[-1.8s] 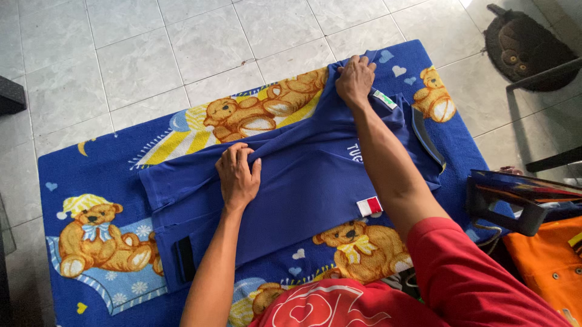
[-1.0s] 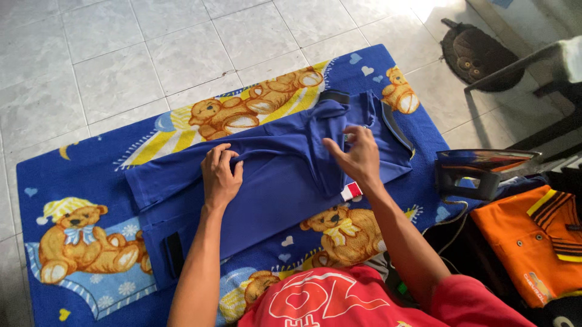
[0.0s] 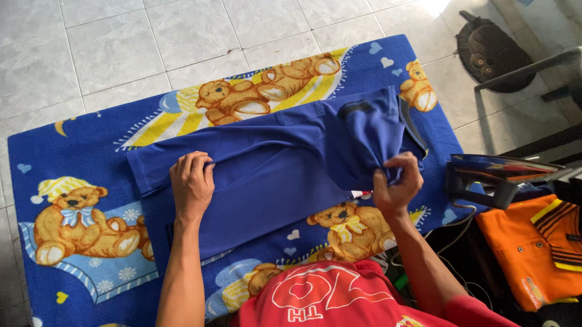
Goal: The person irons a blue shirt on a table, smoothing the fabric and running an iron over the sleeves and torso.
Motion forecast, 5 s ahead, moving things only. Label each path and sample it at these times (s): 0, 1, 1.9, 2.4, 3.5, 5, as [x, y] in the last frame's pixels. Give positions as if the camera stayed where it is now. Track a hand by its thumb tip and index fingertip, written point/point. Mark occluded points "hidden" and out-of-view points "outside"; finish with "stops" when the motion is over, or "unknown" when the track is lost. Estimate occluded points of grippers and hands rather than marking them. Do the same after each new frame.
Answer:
blue long-sleeved shirt: [282, 154] [285, 157] [288, 167] [283, 156] stops
left hand: [213, 163]/[210, 159] [150, 180]/[156, 174] [202, 167]/[169, 144] [291, 142]/[287, 113] [290, 153]/[284, 119] [187, 151]/[138, 145]
right hand: [383, 168]/[390, 163] [265, 154]/[263, 148] [263, 154]/[268, 128] [381, 89]/[394, 79] [339, 106]/[356, 80] [240, 157]/[242, 119]

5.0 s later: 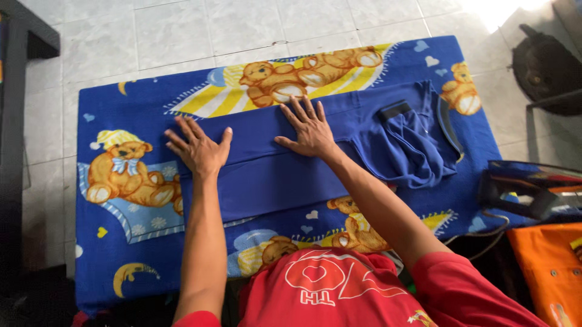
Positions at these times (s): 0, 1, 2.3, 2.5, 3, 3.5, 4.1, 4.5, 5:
blue long-sleeved shirt: [314, 153] [322, 151] [314, 139] stops
clothes iron: [532, 188] [532, 188] [532, 188] [532, 188] [532, 188] [532, 188] [528, 175] [506, 131] [255, 111]
left hand: [227, 130]/[185, 118] [330, 138]/[326, 107] [334, 138]/[329, 104] [334, 138]/[325, 103] [233, 140]/[201, 119] [298, 145]/[283, 119] [386, 189]/[399, 162] [288, 146]/[284, 128] [209, 137]/[183, 120]
right hand: [276, 142]/[283, 105] [405, 172]/[404, 164] [381, 94]/[415, 79] [381, 94]/[417, 79] [348, 110]/[366, 83] [414, 151]/[427, 142] [498, 184]/[520, 193] [508, 131]/[519, 137] [240, 102]/[255, 90]

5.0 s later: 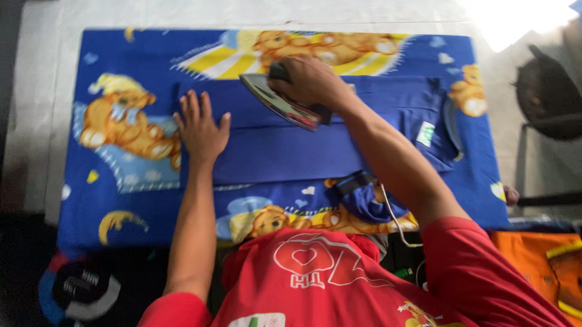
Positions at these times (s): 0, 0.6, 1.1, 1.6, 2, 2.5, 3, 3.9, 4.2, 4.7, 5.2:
clothes iron: [286, 97] [238, 99] [251, 107] [237, 99] [241, 112] [237, 116] [240, 109] [273, 95] [315, 98] [356, 105] [326, 117]
left hand: [227, 116]/[202, 94] [230, 123]/[208, 98] [199, 89]/[192, 81] [190, 86]/[182, 77] [194, 120]/[174, 105] [186, 123]/[173, 107] [183, 121]/[171, 105] [229, 112]/[213, 85] [228, 113]/[212, 86] [229, 111]/[213, 85] [234, 106]/[219, 79]
right hand: [270, 85]/[287, 75] [221, 86]/[238, 80] [232, 100]/[247, 89] [214, 93]/[231, 83] [223, 113]/[234, 99] [220, 123]/[225, 108] [217, 112]/[228, 96] [251, 89]/[266, 75] [294, 97]/[306, 83] [345, 106]/[352, 92] [312, 118]/[318, 103]

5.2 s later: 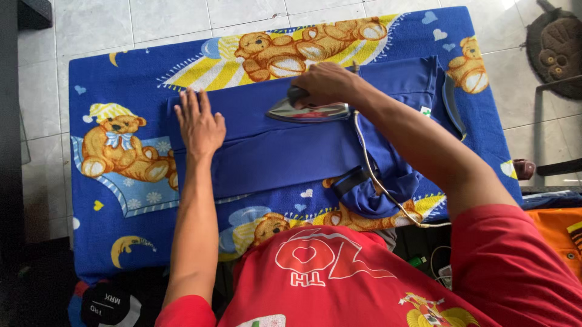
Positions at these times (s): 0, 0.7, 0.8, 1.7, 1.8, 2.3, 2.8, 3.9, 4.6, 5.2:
clothes iron: [309, 105] [281, 110] [288, 105] [284, 97] [287, 103] [261, 118] [266, 122] [355, 89] [420, 88] [434, 96]
left hand: [220, 111]/[201, 87] [229, 108]/[218, 86] [233, 109]/[218, 86] [234, 115]/[216, 89] [234, 113]/[214, 87] [213, 109]/[207, 86] [196, 101]/[206, 84] [248, 117]/[228, 89] [309, 114]/[300, 81] [310, 113]/[300, 80]
right hand: [296, 108]/[300, 93] [266, 112]/[272, 95] [273, 110]/[278, 93] [269, 99]/[275, 84] [274, 107]/[278, 90] [247, 121]/[249, 108] [250, 127]/[258, 111] [343, 80]/[357, 68] [414, 66]/[429, 63] [435, 69]/[464, 66]

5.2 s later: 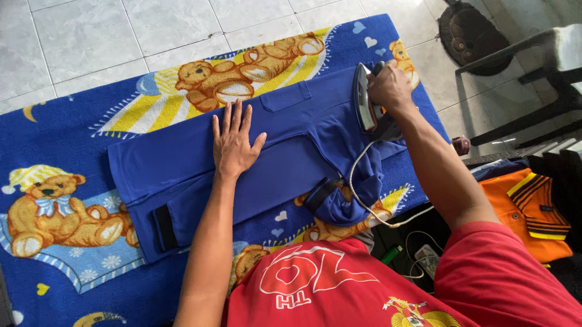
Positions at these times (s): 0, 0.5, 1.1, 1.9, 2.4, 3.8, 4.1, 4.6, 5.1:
clothes iron: [373, 100] [375, 95] [372, 98] [368, 95] [360, 101] [338, 104] [335, 114] [337, 117] [308, 107]
right hand: [369, 76]/[392, 71] [373, 74]/[396, 67] [368, 76]/[388, 71] [365, 73]/[384, 69] [354, 78]/[373, 75] [327, 83]/[344, 79] [327, 94]/[343, 89] [328, 94]/[346, 91] [298, 88]/[314, 82]

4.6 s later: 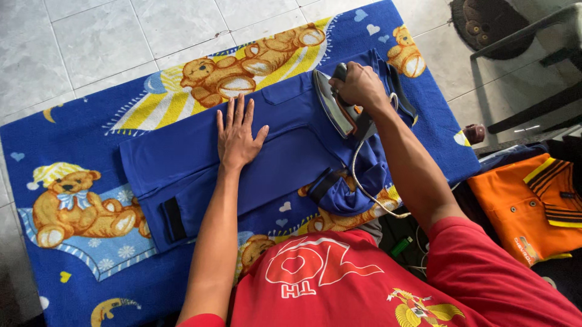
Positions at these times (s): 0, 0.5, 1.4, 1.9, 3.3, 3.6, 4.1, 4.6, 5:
clothes iron: [338, 103] [309, 94] [293, 117] [284, 113] [170, 146] [169, 152] [173, 157] [189, 158] [175, 162]
left hand: [267, 128]/[250, 99] [265, 128]/[249, 99] [264, 130]/[238, 100] [222, 136]/[197, 111] [127, 167]/[110, 146] [125, 167]/[109, 147] [120, 167]/[113, 146] [116, 167]/[119, 147] [109, 165]/[118, 146]
right hand: [328, 81]/[346, 77] [298, 76]/[314, 69] [278, 106]/[292, 92] [267, 101]/[280, 87] [146, 149]/[153, 130] [150, 157]/[155, 136] [155, 166]/[157, 146] [179, 170]/[173, 151] [161, 175]/[155, 157]

